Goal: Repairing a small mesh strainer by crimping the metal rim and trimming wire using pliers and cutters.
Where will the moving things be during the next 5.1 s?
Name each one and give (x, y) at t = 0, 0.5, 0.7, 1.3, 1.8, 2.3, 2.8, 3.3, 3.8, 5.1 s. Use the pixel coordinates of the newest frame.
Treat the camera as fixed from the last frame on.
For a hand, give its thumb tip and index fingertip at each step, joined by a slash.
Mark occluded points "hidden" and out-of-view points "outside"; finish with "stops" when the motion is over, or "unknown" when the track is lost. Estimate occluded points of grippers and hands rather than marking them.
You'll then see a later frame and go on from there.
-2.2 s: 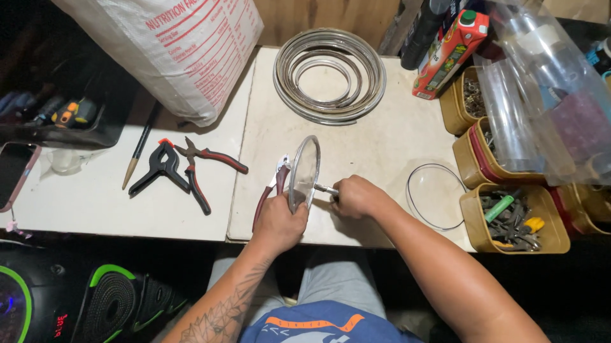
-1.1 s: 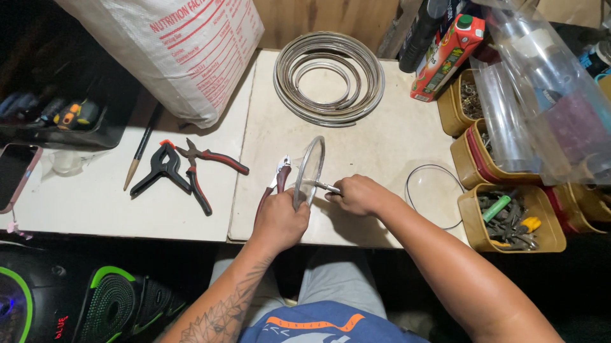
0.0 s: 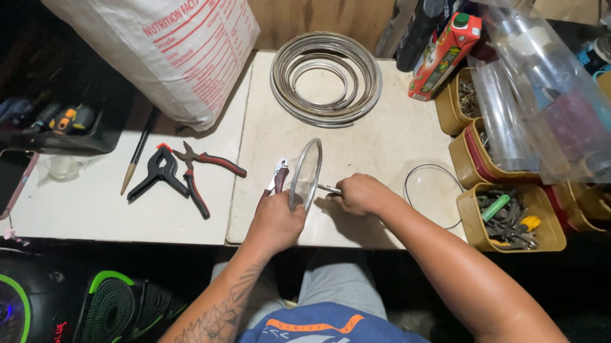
metal hoop with clear film: (305, 175) (308, 174) (308, 173) (317, 177) (318, 178) (309, 181) (264, 183) (258, 223) (242, 259) (284, 238)
silver locking pliers: (334, 191) (335, 187) (337, 186) (338, 189) (336, 189) (335, 191) (352, 183) (357, 197) stops
left hand: (298, 205)/(294, 210) (301, 205)/(298, 209) (301, 204)/(298, 209) (310, 208)/(307, 212) (310, 211)/(307, 211) (302, 209)/(298, 204) (278, 210)/(279, 199) (262, 260)/(273, 246) (273, 271)/(283, 250) (238, 254)/(253, 232)
right hand: (332, 198)/(342, 199) (329, 195)/(341, 197) (329, 194)/(341, 195) (339, 199)/(341, 198) (338, 200)/(340, 200) (334, 200)/(339, 198) (334, 202)/(344, 184) (310, 237)/(308, 213) (273, 292)/(273, 273) (321, 280)/(332, 268)

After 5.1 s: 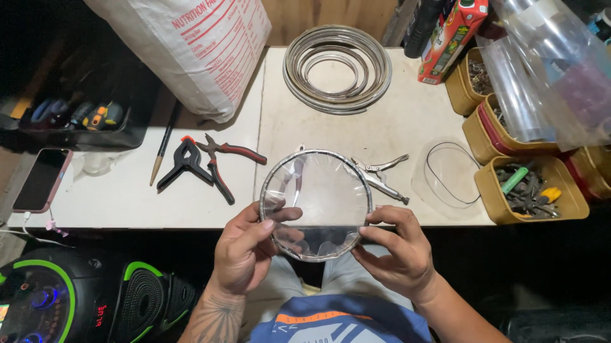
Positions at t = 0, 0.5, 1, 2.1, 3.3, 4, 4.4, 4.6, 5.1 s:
metal hoop with clear film: (316, 205) (325, 206) (334, 211) (317, 180) stops
left hand: (271, 224)/(283, 204) (282, 226)/(292, 206) (293, 227)/(302, 209) (298, 217)/(284, 204) (302, 223)/(290, 202) (28, 308)/outside (31, 302)/outside (28, 302)/outside (228, 268)/(231, 270)
right hand: (353, 244)/(363, 229) (362, 243)/(373, 231) (371, 247)/(381, 228) (363, 201)/(364, 187) (359, 200)/(364, 187) (373, 196)/(379, 184) (372, 202)/(372, 203) (375, 200)/(380, 186) (374, 201)/(384, 190)

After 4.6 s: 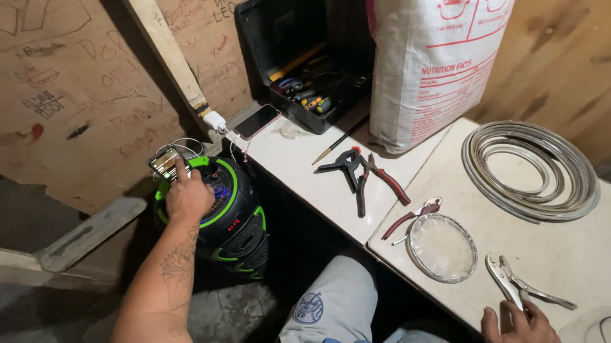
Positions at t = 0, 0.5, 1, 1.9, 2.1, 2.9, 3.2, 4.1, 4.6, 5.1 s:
metal hoop with clear film: (441, 248) (441, 248) (441, 248) (441, 248) (441, 248) (441, 248) (441, 248) (441, 248) (454, 270) (450, 276)
silver locking pliers: (516, 284) (516, 284) (514, 286) (473, 301) (450, 319) (426, 326) outside outside outside outside
left hand: (208, 186)/(194, 175) (324, 261)/(323, 265) (415, 323)/(421, 305) (433, 316)/(439, 304) outside/(428, 306) outside/(422, 337) outside (431, 315)/(436, 280) (446, 279)/(432, 248) (440, 281)/(428, 244)
right hand: (491, 311)/(507, 302) (490, 311)/(508, 310) (500, 288)/(515, 273) (471, 274)/(481, 262) (446, 298)/(453, 283) (411, 334)/(408, 312) outside/(432, 334) outside outside/(477, 331) outside/(517, 313)

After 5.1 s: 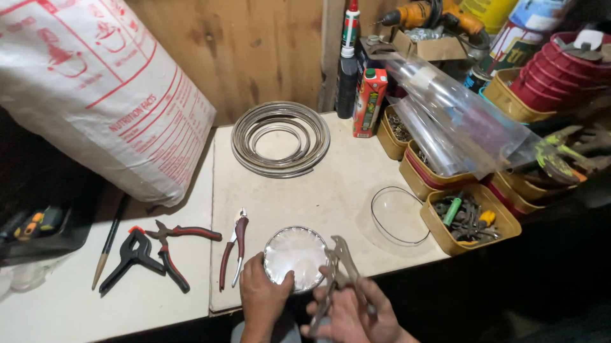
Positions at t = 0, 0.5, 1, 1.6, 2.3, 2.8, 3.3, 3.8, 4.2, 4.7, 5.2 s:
metal hoop with clear film: (296, 258) (306, 254) (301, 239) (306, 242) (306, 245) (301, 230) (295, 222) stops
silver locking pliers: (341, 276) (367, 315) (345, 323) (319, 320) (322, 314) (338, 282) (342, 248) (342, 247) stops
left hand: (290, 273)/(261, 253) (273, 251)/(264, 246) (273, 238)/(266, 231) (264, 242)/(264, 236) (266, 244)/(265, 237) (261, 242)/(263, 234) (271, 242)/(268, 231) stops
right hand: (362, 278)/(320, 271) (388, 320)/(349, 313) outside/(334, 342) outside/(312, 321) outside/(313, 315) (340, 305)/(337, 276) (357, 264)/(343, 246) (351, 261)/(346, 255) (348, 261)/(349, 257) stops

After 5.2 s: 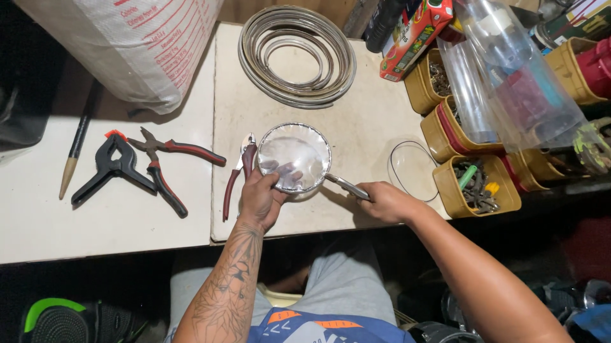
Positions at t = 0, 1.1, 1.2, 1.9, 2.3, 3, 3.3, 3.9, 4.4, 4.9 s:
left hand: (277, 175)/(275, 160) (279, 177)/(275, 164) (279, 177)/(276, 166) (278, 177)/(275, 165) (285, 172)/(279, 162) (288, 172)/(283, 163) stops

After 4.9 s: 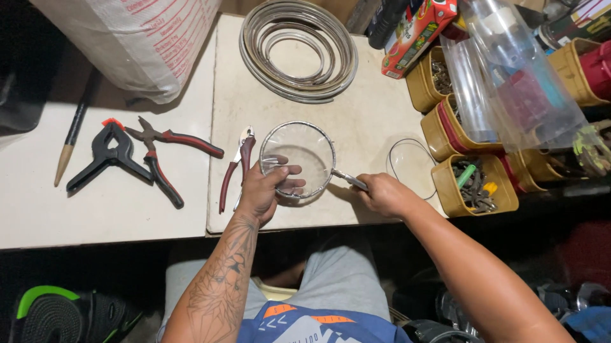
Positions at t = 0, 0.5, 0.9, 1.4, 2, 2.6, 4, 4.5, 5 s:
metal hoop with clear film: (297, 160) (299, 160) (298, 161) (299, 163) (299, 164) (298, 160) (298, 163) (280, 145) (285, 146)
silver locking pliers: (354, 182) (355, 183) (358, 180) (358, 181) (358, 179) (356, 181) (350, 180) (333, 174) (340, 174)
right hand: (358, 194)/(357, 188) (357, 194)/(358, 190) (363, 191)/(362, 189) (362, 191)/(362, 189) (361, 191)/(362, 188) (357, 191)/(357, 189) (353, 190)/(355, 189) (337, 185)/(337, 183) (340, 185)/(342, 184)

